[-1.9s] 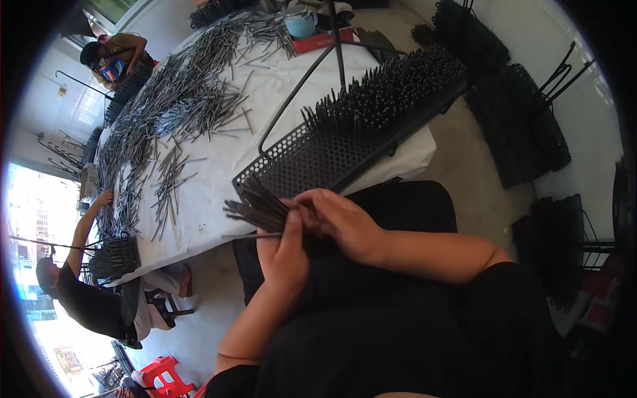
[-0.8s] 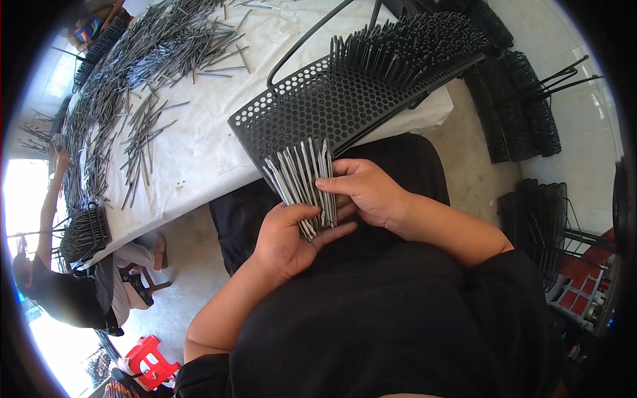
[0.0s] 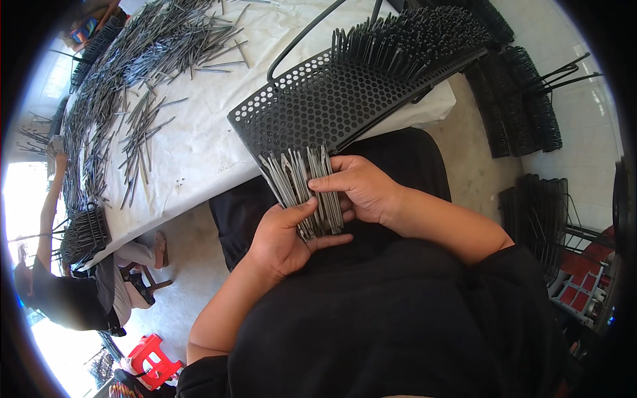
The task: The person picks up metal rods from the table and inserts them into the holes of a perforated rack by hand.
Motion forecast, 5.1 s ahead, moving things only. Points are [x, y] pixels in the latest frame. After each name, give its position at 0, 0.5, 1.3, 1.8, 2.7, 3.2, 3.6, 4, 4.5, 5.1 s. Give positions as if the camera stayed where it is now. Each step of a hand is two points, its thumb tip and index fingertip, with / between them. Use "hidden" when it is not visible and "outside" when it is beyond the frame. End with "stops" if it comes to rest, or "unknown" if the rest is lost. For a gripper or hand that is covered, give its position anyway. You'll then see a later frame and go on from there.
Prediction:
bundle of metal rods: [304, 191] [300, 191] [286, 188] [287, 179] [277, 179] stops
small bunch of metal rods: hidden hidden [330, 186] [337, 169] [399, 60] [391, 59] [386, 58] [378, 57] [376, 60] [363, 42]
left hand: [315, 199]/[331, 188] [310, 202]/[325, 187] [318, 204]/[327, 190] [313, 196]/[323, 186] [303, 192]/[317, 190] [303, 193]/[318, 190] unknown
right hand: [314, 181]/[305, 178] [312, 183]/[302, 177] [318, 171]/[306, 150] [333, 144]/[321, 138] [418, 56]/[415, 40] [404, 57]/[403, 41] [403, 55]/[399, 41] [393, 53]/[385, 40] [392, 58]/[386, 48] [371, 32]/[373, 23]

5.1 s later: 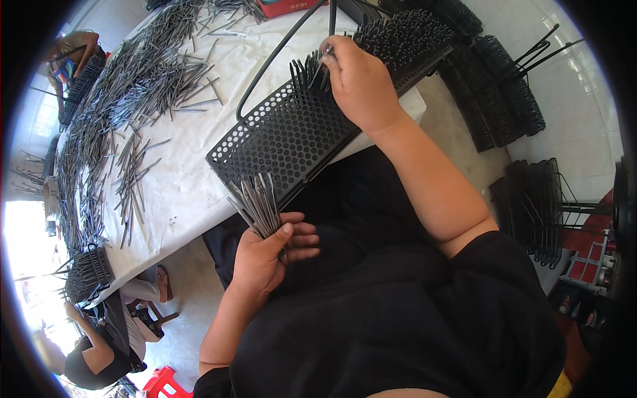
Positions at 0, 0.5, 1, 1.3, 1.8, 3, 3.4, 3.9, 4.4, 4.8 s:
left hand: [289, 223]/[299, 215] [290, 224]/[302, 217] [292, 226]/[302, 219] [292, 226]/[302, 219] [292, 225]/[302, 220] [293, 228]/[302, 220] [290, 231]/[299, 224] [277, 229]/[283, 222] [286, 230]/[292, 226] [289, 233]/[297, 228]
right hand: [326, 58]/[327, 48] [319, 59]/[318, 33] [322, 60]/[324, 43] [313, 58]/[313, 39] [315, 57]/[314, 43] [334, 57]/[332, 54] [333, 63]/[326, 58] [306, 75]/[308, 72] [328, 78]/[335, 68] [336, 75]/[344, 68]

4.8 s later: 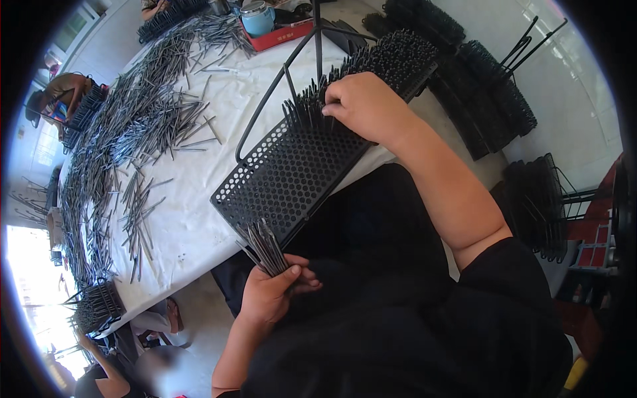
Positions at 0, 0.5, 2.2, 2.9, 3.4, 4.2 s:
right hand: [328, 111]/[335, 103] [365, 46]/[353, 84] [315, 98]/[323, 93] [323, 109]/[320, 100] [320, 97]/[321, 95] [319, 93]/[323, 90]

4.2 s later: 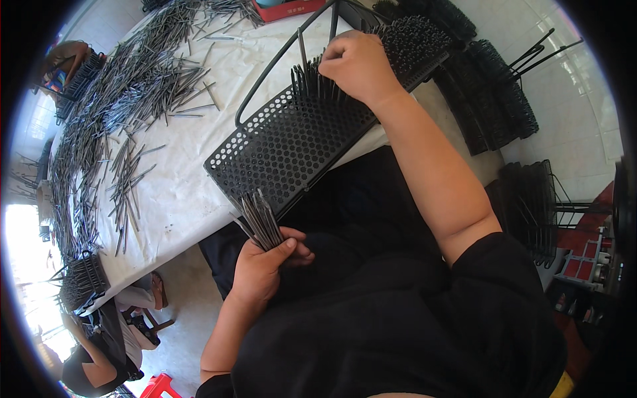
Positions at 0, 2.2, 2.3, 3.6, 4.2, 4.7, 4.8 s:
bundle of metal rods: [262, 223] [274, 212] [277, 212] [279, 224] [262, 223] stops
thin metal rod: hidden hidden hidden [306, 216] [341, 148] [353, 125] [344, 126]
left hand: [292, 239]/[300, 234] [297, 223]/[309, 221] [299, 224]/[310, 222] [304, 237]/[306, 236] [287, 234]/[293, 235] stops
right hand: [327, 63]/[331, 61] [320, 204]/[316, 193] [317, 201]/[313, 191] [304, 208]/[299, 205] [347, 113]/[344, 110] [339, 104]/[335, 97] [334, 95]/[326, 88]

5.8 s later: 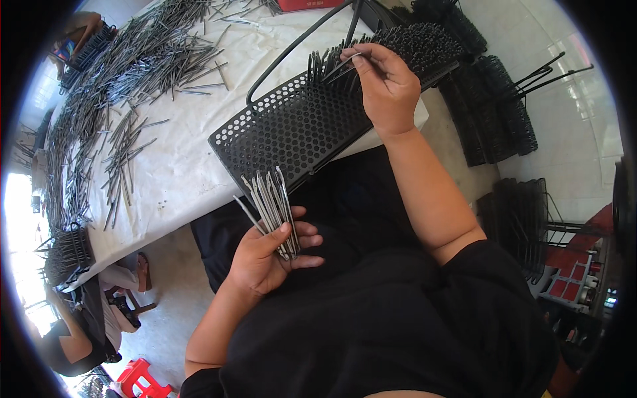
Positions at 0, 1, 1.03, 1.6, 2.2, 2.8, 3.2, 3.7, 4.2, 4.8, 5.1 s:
bundle of metal rods: [272, 210] [278, 200] [279, 200] [282, 201] [275, 202] [277, 201] [278, 201] [279, 200] [283, 197] [281, 214] [279, 215]
small bunch of metal rods: hidden [311, 191] [314, 189] [310, 193] [404, 91] [405, 94] [394, 94] [376, 89] hidden hidden hidden
left hand: [284, 222]/[302, 210] [298, 211]/[306, 210] [301, 210]/[309, 209] [304, 209]/[313, 206] [291, 207]/[306, 206] [291, 206]/[306, 203] [290, 205]/[305, 202] [291, 205]/[305, 200] [294, 207]/[306, 206] [316, 217]/[330, 218] [314, 223]/[327, 223]
right hand: [356, 56]/[354, 48] [309, 170]/[295, 137] [306, 180]/[291, 144] [306, 180]/[296, 167] [425, 86]/[422, 75] [430, 87]/[426, 76] [419, 87]/[414, 77] [385, 78]/[379, 65] [382, 81]/[375, 66] [306, 204]/[297, 196] [303, 201]/[288, 173]

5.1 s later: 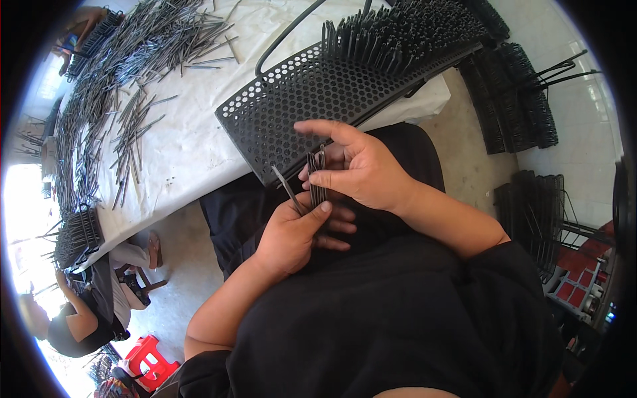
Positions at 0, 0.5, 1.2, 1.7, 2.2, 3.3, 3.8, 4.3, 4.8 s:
bundle of metal rods: [290, 192] [276, 185] [274, 184] [273, 181] hidden [278, 182] [296, 172] [363, 37] hidden
small bunch of metal rods: [317, 179] [343, 71] [352, 47] [344, 51] [345, 50] [322, 45] hidden hidden hidden
left hand: [326, 201]/[341, 202] [314, 202]/[324, 197] [311, 205]/[314, 197] [311, 203]/[314, 194] unknown
right hand: [315, 177]/[299, 147] [364, 58]/[358, 47] [369, 42]/[369, 32] [370, 49]/[367, 39] [369, 43]/[364, 31] [320, 25]/[316, 17] [297, 164]/[277, 131] [361, 28]/[380, 10] [349, 78]/[340, 70]

